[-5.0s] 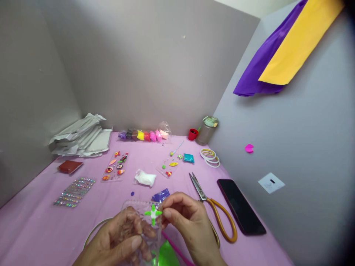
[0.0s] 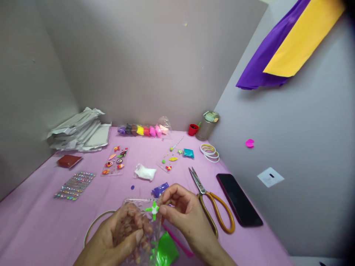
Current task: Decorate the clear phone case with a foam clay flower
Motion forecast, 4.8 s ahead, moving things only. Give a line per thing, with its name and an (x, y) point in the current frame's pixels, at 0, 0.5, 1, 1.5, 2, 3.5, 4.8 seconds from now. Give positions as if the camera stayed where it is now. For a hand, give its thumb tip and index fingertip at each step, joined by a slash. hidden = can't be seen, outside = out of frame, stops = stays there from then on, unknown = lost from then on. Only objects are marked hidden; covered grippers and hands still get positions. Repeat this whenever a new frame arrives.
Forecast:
right hand: (153, 212)/(162, 204) (158, 208)/(157, 206) (161, 209)/(153, 212) (160, 209)/(153, 212) (156, 208)/(161, 204) (158, 210)/(159, 207) (160, 205)/(163, 206)

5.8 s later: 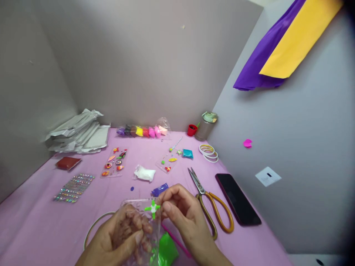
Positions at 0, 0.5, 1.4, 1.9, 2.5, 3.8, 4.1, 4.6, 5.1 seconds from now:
clear phone case with green and white clay flower: (139, 234) (148, 242) (148, 246) (149, 246) stops
left hand: (146, 227)/(143, 231) (138, 221)/(140, 213) (143, 225)/(141, 220) (144, 228)/(145, 218) (145, 230)/(147, 216) (148, 229)/(149, 220) (149, 229)/(148, 221) (149, 231)/(149, 221) (145, 227)/(145, 222)
right hand: (160, 205)/(163, 206) (148, 215)/(149, 205) (152, 211)/(143, 212) (152, 214)/(145, 214) (152, 215)/(145, 213) (153, 209)/(154, 213) (153, 211)/(154, 214) (153, 210)/(153, 215) (154, 215)/(147, 212)

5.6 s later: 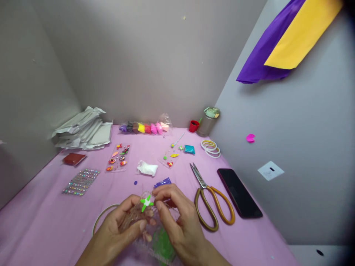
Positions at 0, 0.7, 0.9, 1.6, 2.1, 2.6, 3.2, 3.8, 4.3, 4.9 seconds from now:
clear phone case with green and white clay flower: (154, 233) (154, 234) (154, 233) (154, 229) (129, 225) (126, 228) stops
left hand: (148, 218)/(149, 214) (149, 220)/(150, 216) (150, 220)/(150, 215) (146, 208)/(147, 205) (137, 199)/(125, 179) (138, 203)/(127, 181) (139, 202)/(129, 182) stops
right hand: (159, 204)/(153, 206) (156, 203)/(155, 210) (156, 202)/(156, 209) (153, 203)/(153, 202) (137, 227)/(143, 221) (134, 235)/(137, 227) (137, 236)/(137, 229) (135, 234)/(137, 228) (133, 234)/(138, 226) (131, 240)/(138, 230)

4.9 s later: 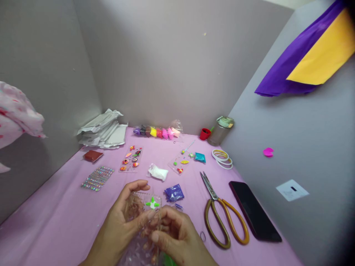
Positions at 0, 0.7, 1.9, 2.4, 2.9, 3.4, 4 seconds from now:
clear phone case with green and white clay flower: (141, 231) (143, 229) (145, 233) (143, 239) (144, 239) (143, 239) (151, 221)
left hand: (152, 203)/(144, 185) (145, 196)/(145, 186) (146, 196)/(148, 200) (150, 198)/(147, 205) (149, 199)/(146, 205) (150, 203)/(147, 204) (142, 190)/(146, 187)
right hand: (148, 240)/(152, 232) (156, 233)/(155, 226) (155, 232)/(153, 226) (152, 238)/(151, 231) (151, 238)/(152, 231) (150, 239)/(152, 231) (164, 218)/(162, 213)

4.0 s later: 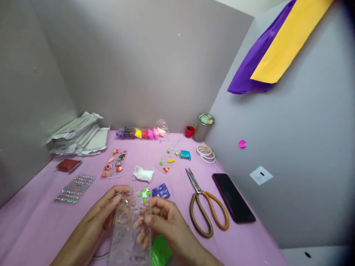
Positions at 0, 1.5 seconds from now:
clear phone case with green and white clay flower: (132, 226) (124, 257)
left hand: (121, 195)/(128, 192) (128, 214)/(128, 217)
right hand: (143, 220)/(144, 216) (162, 223)/(155, 230)

